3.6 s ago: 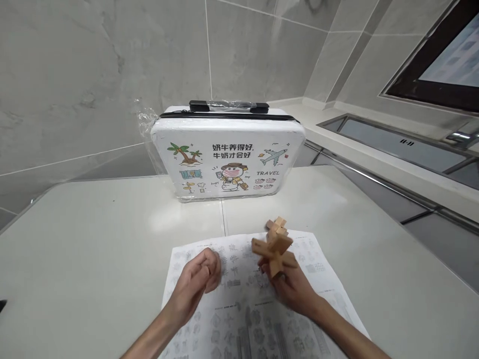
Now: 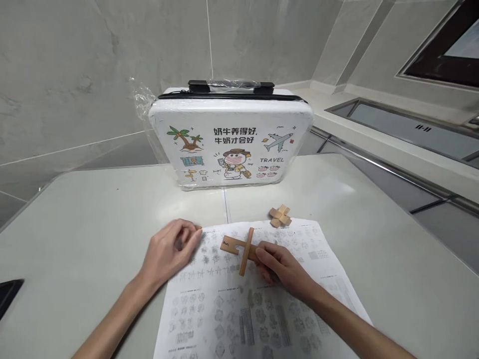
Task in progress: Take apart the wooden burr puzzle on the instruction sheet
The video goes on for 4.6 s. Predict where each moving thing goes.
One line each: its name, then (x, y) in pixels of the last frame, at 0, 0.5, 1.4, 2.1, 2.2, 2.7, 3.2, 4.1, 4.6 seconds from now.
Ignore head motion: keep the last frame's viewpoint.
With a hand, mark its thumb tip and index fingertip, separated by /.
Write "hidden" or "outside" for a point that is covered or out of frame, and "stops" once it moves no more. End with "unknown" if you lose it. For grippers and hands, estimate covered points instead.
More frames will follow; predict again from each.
flat wooden piece with G-shaped notch: (239, 248) (235, 269) (234, 271) (235, 271) (233, 266) (230, 258) (234, 258) (206, 269) (203, 252)
flat wooden piece with closed slot: (246, 251) (240, 273) (251, 278) (264, 280) (270, 274) (258, 264) (255, 270) (215, 259) (212, 247)
left hand: (201, 233)/(193, 237) (230, 259)/(231, 267) (232, 262)/(234, 270) (231, 262)/(236, 270) (230, 257)/(236, 264) (233, 260)/(231, 251) (237, 267)/(236, 258) (223, 263)/(230, 241) (217, 264)/(218, 227)
right hand: (255, 248)/(262, 268) (258, 275)/(243, 260) (265, 281)/(253, 269) (270, 272)/(262, 271) (273, 259)/(267, 264) (256, 255)/(253, 246) (255, 254)/(254, 248) (253, 267)/(245, 256) (254, 266)/(245, 261)

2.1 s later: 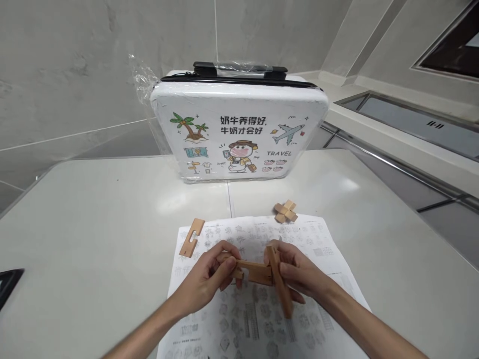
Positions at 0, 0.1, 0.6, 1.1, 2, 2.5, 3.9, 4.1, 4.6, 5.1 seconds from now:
flat wooden piece with G-shaped notch: (249, 269) (246, 264) (239, 254) (243, 254) (213, 266) (209, 247) (201, 236) stops
flat wooden piece with closed slot: (279, 280) (286, 274) (269, 261) (264, 267) (223, 255) (219, 242) (213, 232) stops
small chunky wooden burr puzzle: (285, 211) (285, 211) (285, 211) (285, 211) (285, 211) (285, 211) (285, 211) (285, 211) (274, 221) (256, 285)
left hand: (236, 257)/(240, 265) (235, 252)/(240, 259) (237, 254)/(234, 245) (241, 261)/(240, 252) (226, 257)/(234, 235) (219, 258)/(221, 221) (216, 247)/(216, 215) (216, 247)/(215, 216) (229, 265)/(234, 238) (258, 325)/(254, 250)
right hand: (277, 268)/(267, 266) (280, 255)/(272, 260) (260, 250)/(257, 241) (258, 249)/(257, 243) (257, 261)/(248, 251) (258, 261)/(249, 256) (293, 208)/(288, 222) (293, 209)/(288, 222) (275, 228)/(276, 254) (267, 308)/(287, 324)

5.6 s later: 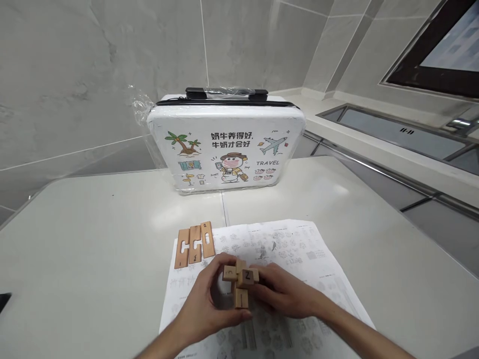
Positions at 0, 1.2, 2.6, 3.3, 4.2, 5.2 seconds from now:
small chunky wooden burr puzzle: (241, 281) (244, 279) (247, 283) (247, 289) (239, 280) (229, 268)
short notched wooden bar: hidden hidden hidden hidden (252, 282) (260, 252)
short notched wooden bar: hidden hidden hidden hidden (239, 276) (235, 258)
left hand: (250, 316)/(239, 269) (251, 302)/(242, 265) (248, 300)/(246, 267) (257, 321)/(248, 270) (235, 284)/(247, 287) (226, 269)/(239, 265)
right hand: (246, 287)/(253, 300) (251, 304)/(239, 269) (249, 296)/(244, 268) (258, 285)/(240, 270) (257, 280)/(248, 274) (257, 269)/(260, 236)

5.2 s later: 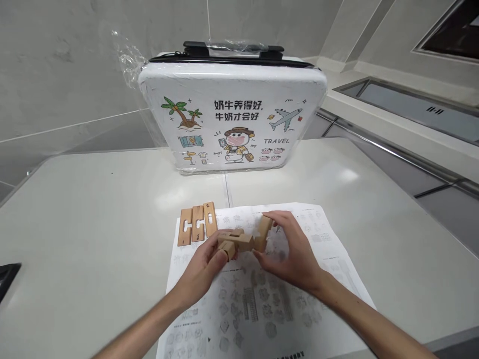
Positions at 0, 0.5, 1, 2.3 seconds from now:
small chunky wooden burr puzzle: (231, 247) (241, 251) (240, 250) (235, 258)
short notched wooden bar: (263, 232) (253, 229) (252, 239) (243, 252)
short notched wooden bar: (237, 238) (240, 242) (262, 235) (237, 256)
left hand: (227, 248)/(241, 245) (248, 267)/(236, 234) (249, 267)/(237, 235) (247, 268)/(247, 235)
right hand: (258, 249)/(263, 216) (252, 251)/(251, 222) (266, 239)/(269, 242) (253, 261)/(245, 254)

